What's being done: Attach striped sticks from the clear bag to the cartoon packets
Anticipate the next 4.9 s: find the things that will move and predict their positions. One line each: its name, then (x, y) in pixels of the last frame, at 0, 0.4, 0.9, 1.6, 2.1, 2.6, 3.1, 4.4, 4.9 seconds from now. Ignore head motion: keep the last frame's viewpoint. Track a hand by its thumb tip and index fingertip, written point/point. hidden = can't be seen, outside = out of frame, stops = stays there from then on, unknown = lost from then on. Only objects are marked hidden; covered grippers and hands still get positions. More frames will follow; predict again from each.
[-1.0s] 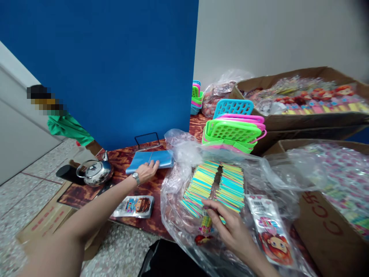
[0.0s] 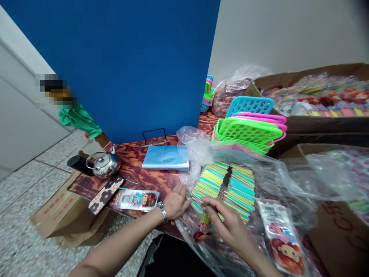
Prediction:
cartoon packet with striped sticks: (204, 224) (207, 219) (206, 214) (211, 213) (209, 213) (164, 168) (160, 175) (165, 178) (165, 178)
clear cartoon packet: hidden hidden hidden hidden hidden hidden (288, 246) (290, 237) (245, 261)
left hand: (191, 200)/(188, 186) (190, 197)/(188, 186) (216, 220)/(221, 221) (210, 216)/(217, 216) (215, 220)/(216, 221) (164, 165)/(160, 166) (155, 167)/(152, 163) (255, 219)/(253, 202) (254, 254)/(243, 256)
right hand: (208, 209)/(201, 201) (212, 205)/(205, 196) (215, 197)/(211, 184) (224, 221)/(217, 215) (221, 218)/(212, 212) (230, 205)/(227, 189) (263, 207)/(258, 195) (311, 217)/(297, 214) (258, 240)/(256, 246)

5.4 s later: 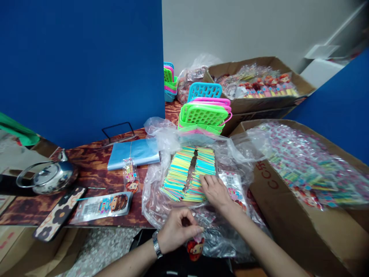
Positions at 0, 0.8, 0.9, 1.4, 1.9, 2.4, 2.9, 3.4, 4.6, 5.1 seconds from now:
clear cartoon packet: (197, 236) (196, 227) (196, 217) (187, 214) (190, 215) (196, 210) (203, 228) (195, 211) (194, 223) (191, 199)
bunch of striped sticks: hidden (205, 173) (203, 177) (206, 175) (204, 178) (201, 183) (208, 184) (220, 180) hidden (195, 190)
left hand: (203, 229)/(194, 229) (197, 215)/(190, 216) (196, 209)/(189, 210) (187, 202)/(180, 206) (188, 204)/(182, 208) (198, 200)/(192, 201) (200, 209)/(194, 209) (199, 202)/(191, 203) (201, 207)/(190, 204) (193, 198)/(192, 195)
right hand: (204, 185)/(200, 177) (206, 177)/(206, 181) (203, 182)/(203, 189) (208, 179)/(207, 180) (209, 181)/(204, 180) (199, 188)/(196, 189) (203, 185)/(198, 185) (216, 176)/(206, 181) unknown

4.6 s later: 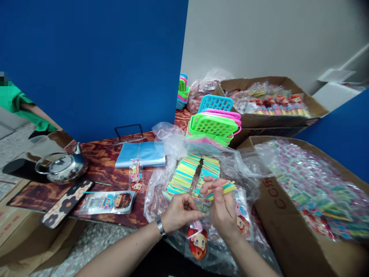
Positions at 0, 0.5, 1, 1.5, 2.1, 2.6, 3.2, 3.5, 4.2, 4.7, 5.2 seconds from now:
clear cartoon packet: (197, 230) (197, 204) (194, 208) (186, 210) (137, 172) stops
clear cartoon packet: (242, 214) (242, 214) (242, 214) (242, 214) (242, 214) (244, 209) (234, 225) (208, 222) (195, 230) (197, 227) (199, 225)
bunch of striped sticks: hidden (202, 196) (198, 202) (189, 206) (139, 170) stops
left hand: (205, 215)/(194, 211) (197, 205)/(197, 202) (195, 206)/(195, 202) (189, 203)/(191, 201) (141, 168)/(137, 166) (138, 166)/(133, 160) (224, 218)/(227, 219) (207, 222)/(198, 223) (201, 227)/(191, 226) (198, 220)/(190, 220) (200, 218)/(192, 217)

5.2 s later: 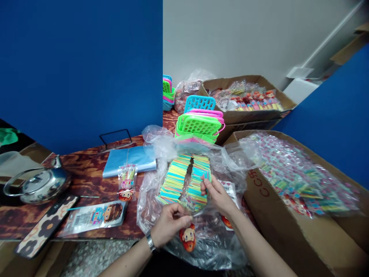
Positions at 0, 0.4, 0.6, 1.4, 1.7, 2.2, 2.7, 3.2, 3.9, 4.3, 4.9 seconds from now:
clear cartoon packet: (187, 229) (195, 232) (195, 235) (188, 216) (187, 212) (185, 200) (186, 203) (133, 186) (129, 181) stops
clear cartoon packet: (228, 204) (228, 204) (228, 204) (228, 204) (228, 204) (228, 204) (228, 204) (228, 204) (228, 204) (240, 207) (213, 217)
bunch of striped sticks: (205, 181) (203, 190) (202, 197) (203, 192) (204, 189) (188, 195) (186, 201) (132, 177) (131, 175) stops
left hand: (192, 218)/(185, 218) (193, 217)/(190, 214) (191, 220)/(189, 217) (190, 209)/(186, 212) (190, 206)/(188, 208) (186, 205)/(185, 208) (182, 208)/(187, 204) (141, 184)/(141, 183) (126, 174)/(118, 168) (185, 193)/(186, 183) (210, 215)/(209, 220)
right hand: (204, 180)/(201, 183) (198, 193)/(194, 193) (197, 199)/(192, 197) unknown

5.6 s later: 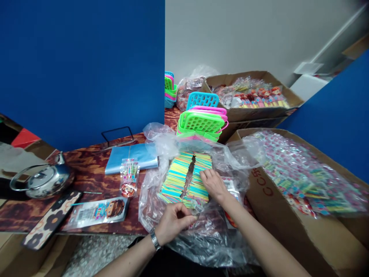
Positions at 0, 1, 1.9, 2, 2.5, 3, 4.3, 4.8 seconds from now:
clear cartoon packet: (192, 215) (195, 217) (186, 213) (186, 213) (193, 211) (189, 205) (131, 179) (131, 177)
bunch of striped sticks: hidden (203, 184) (205, 169) (207, 171) (205, 184) (211, 186) (132, 173) (133, 172)
left hand: (197, 218)/(189, 220) (195, 213)/(189, 214) (191, 214)/(186, 217) (191, 213)/(185, 216) (193, 210)/(189, 211) (190, 206)/(186, 208) (130, 177)/(133, 176) (128, 171)/(125, 170)
right hand: (205, 178)/(201, 177) (201, 183)/(197, 186) (208, 175)/(203, 174) (206, 174)/(204, 174) (200, 186)/(196, 187) (212, 181)/(202, 183) (213, 185)/(209, 177) (227, 183)/(227, 178)

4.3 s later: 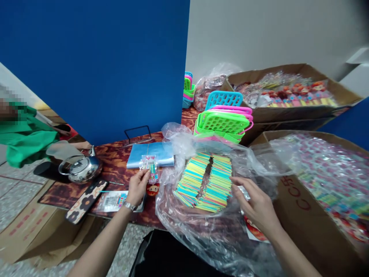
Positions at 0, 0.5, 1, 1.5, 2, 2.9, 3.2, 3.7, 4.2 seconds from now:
clear cartoon packet: (253, 215) (253, 215) (257, 211) (224, 210) (211, 214) (212, 211) (216, 216) (202, 209) (203, 211)
bunch of striped sticks: hidden hidden hidden hidden hidden (225, 177) (223, 187) (224, 180) (223, 178)
left hand: (150, 172)/(152, 171) (148, 167)/(144, 165) (198, 189)/(199, 178) (224, 216)/(217, 218) (216, 221)/(207, 221) (215, 218)/(207, 219) (214, 214)/(209, 211) (203, 212)/(197, 214) (206, 213)/(199, 217)
right hand: (236, 189)/(231, 180) (251, 189)/(251, 184) (262, 188)/(254, 188) (234, 204)/(230, 205) (222, 183)/(219, 180) (224, 176)/(221, 178) (218, 188)/(214, 189) (225, 181)/(225, 181) (225, 181)/(221, 182)

